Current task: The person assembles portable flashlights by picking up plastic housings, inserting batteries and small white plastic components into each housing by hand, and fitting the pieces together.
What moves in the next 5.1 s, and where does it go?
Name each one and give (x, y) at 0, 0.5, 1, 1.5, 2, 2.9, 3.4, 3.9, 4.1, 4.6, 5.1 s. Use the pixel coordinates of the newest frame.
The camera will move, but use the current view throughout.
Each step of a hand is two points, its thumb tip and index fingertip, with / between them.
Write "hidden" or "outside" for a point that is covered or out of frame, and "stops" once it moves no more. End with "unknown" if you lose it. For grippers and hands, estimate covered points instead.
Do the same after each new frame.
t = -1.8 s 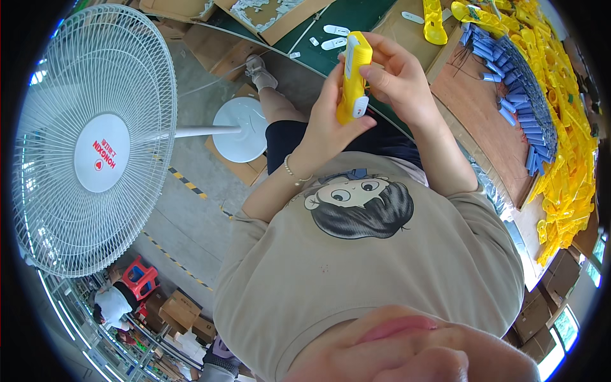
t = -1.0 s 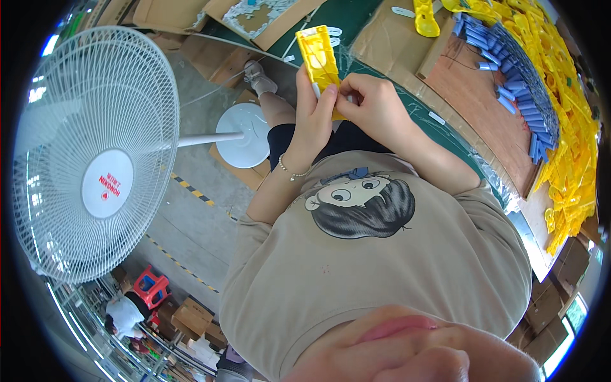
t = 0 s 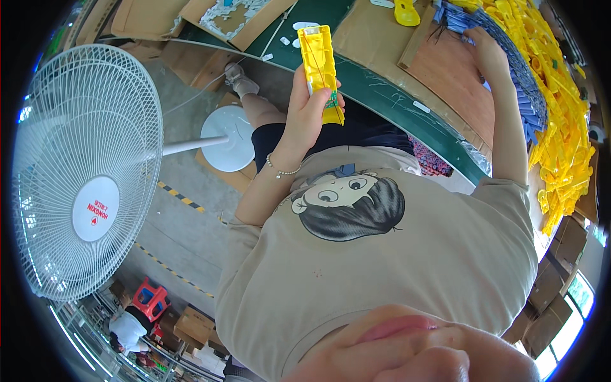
yellow flashlight housing: (322, 74) (322, 71) (318, 72) (292, 75) (246, 86) (231, 99) (196, 53) (255, 42) (298, 42) (319, 53) outside
blue cylindrical battery: hidden (335, 62) (323, 67) (296, 71) (249, 81) (229, 96) (201, 59) (260, 39) (302, 40) (325, 54) outside
small white plastic strip: hidden hidden hidden hidden hidden hidden (273, 45) (303, 21) (315, 21) (330, 32) hidden
left hand: (328, 88)/(325, 64) (333, 91)/(324, 62) (334, 90)/(326, 60) (324, 90)/(317, 60) (283, 90)/(281, 75) (258, 104)/(253, 91) (268, 58)/(236, 40) (306, 56)/(284, 42) (334, 65)/(317, 52) (337, 86)/(336, 64) (309, 82)/(299, 57)
right hand: (471, 44)/(465, 33) (353, 55)/(353, 40) (345, 60)/(344, 44) (319, 51)/(320, 32) (265, 63)/(263, 63) outside (282, 47)/(273, 45) (313, 30)/(316, 36) (323, 26)/(329, 32) (333, 25)/(329, 24) outside

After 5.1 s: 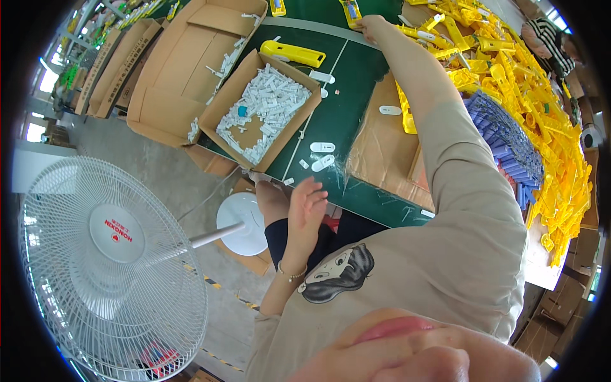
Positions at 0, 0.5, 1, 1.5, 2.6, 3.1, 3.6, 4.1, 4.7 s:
yellow flashlight housing: hidden hidden (396, 62) (338, 102) (331, 173) (352, 201) (375, 231) (358, 222) (344, 174)
yellow housing with green circuit board: hidden hidden hidden (355, 96) (338, 110) stops
white wired light panel: hidden hidden hidden hidden (364, 191) (349, 158) (342, 202) (357, 189) hidden
left hand: (335, 198)/(325, 169) (336, 200)/(330, 175) (356, 156)/(331, 121) (347, 131)/(337, 96) (314, 181)/(335, 154) (341, 196)/(358, 174) (338, 204)/(333, 193) (359, 211)/(343, 167) (345, 199)/(336, 167)
right hand: (382, 11)/(384, 19) (434, 41)/(430, 29) (394, 92)/(391, 46) (344, 128)/(353, 83) (370, 197)/(362, 199) (362, 178)/(366, 163) (365, 218)/(357, 195) (368, 203)/(354, 175) (360, 186)/(358, 182)

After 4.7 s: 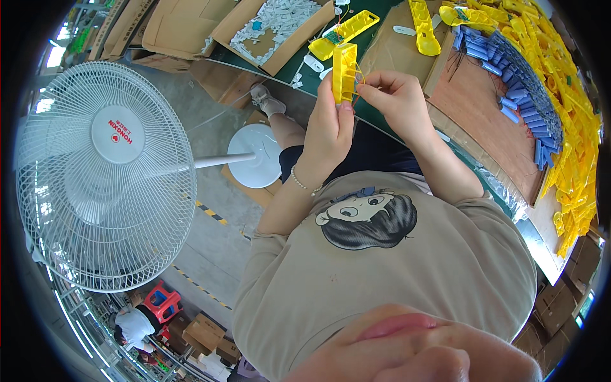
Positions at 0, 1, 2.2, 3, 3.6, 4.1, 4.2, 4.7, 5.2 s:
yellow flashlight housing: (345, 78) (350, 78) (356, 101) (345, 95) (299, 113) (285, 129) (288, 127) (273, 117) (267, 116)
blue cylindrical battery: hidden hidden hidden (353, 99) (300, 110) (284, 127) (286, 124) (270, 114) (263, 112)
left hand: (346, 103)/(337, 73) (359, 98)/(349, 73) (363, 116)/(360, 88) (356, 122)/(339, 83) (314, 122)/(303, 103) (297, 130)/(286, 117) (299, 128)/(289, 114) (286, 115)/(275, 104) (278, 112)/(266, 102)
right hand: (361, 88)/(359, 87) (370, 103)/(372, 100) (478, 60)/(473, 47) (358, 104)/(360, 81) (296, 38)/(296, 30) (262, 48)/(264, 42) (263, 53)/(267, 49) (263, 43)/(268, 39) (268, 35)/(269, 30)

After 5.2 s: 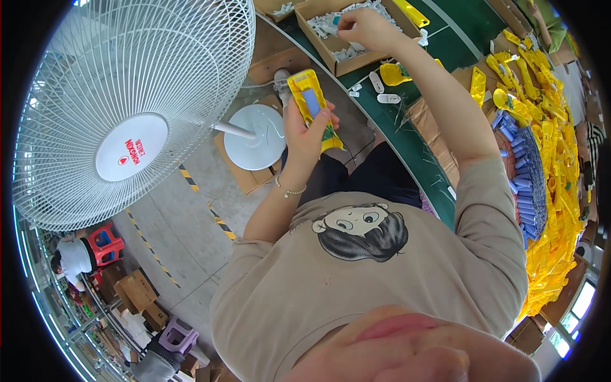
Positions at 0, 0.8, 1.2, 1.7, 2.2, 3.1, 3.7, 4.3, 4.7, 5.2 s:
yellow flashlight housing: (314, 109) (360, 87) (376, 96) (373, 105) (384, 107) hidden hidden hidden hidden hidden
blue cylindrical battery: (312, 103) (360, 98) (376, 105) (375, 96) (388, 101) hidden hidden hidden hidden hidden
small white plastic strip: hidden (386, 96) (394, 98) (398, 79) (389, 76) hidden hidden hidden hidden hidden
yellow flashlight housing: (411, 11) (411, 11) (411, 11) (411, 11) (411, 11) (411, 11) outside (532, 66) (511, 110) (393, 53)
white wired light panel: hidden hidden hidden hidden hidden hidden hidden (456, 106) (421, 130) (389, 152)
left hand: (328, 110)/(318, 95) (379, 110)/(364, 78) (388, 122)/(375, 86) (389, 111)/(379, 85) (394, 116)/(390, 90) (364, 117)/(367, 98) (367, 127)/(373, 104) (434, 87)/(434, 46) (429, 87)/(449, 65) (365, 58)/(369, 35)
right hand: (342, 33)/(345, 29) (392, 116)/(391, 105) (397, 118)/(396, 110) (408, 84)/(406, 84) (399, 82)/(398, 85) (476, 20)/(474, 24) (413, 19)/(424, 19) (501, 67)/(506, 62) (430, 151)/(403, 105) (387, 153)/(382, 144)

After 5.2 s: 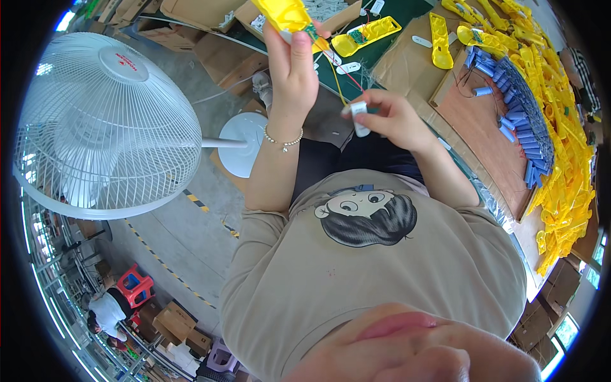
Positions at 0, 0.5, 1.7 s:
yellow flashlight housing: (289, 17) (369, 90) (385, 101)
white wired light panel: (360, 118) (406, 53) (380, 58)
left hand: (296, 35)/(298, 13) (357, 94)/(374, 93) (379, 115)/(389, 102)
right hand: (358, 120)/(351, 113) (411, 57)/(410, 51) (392, 64)/(391, 59)

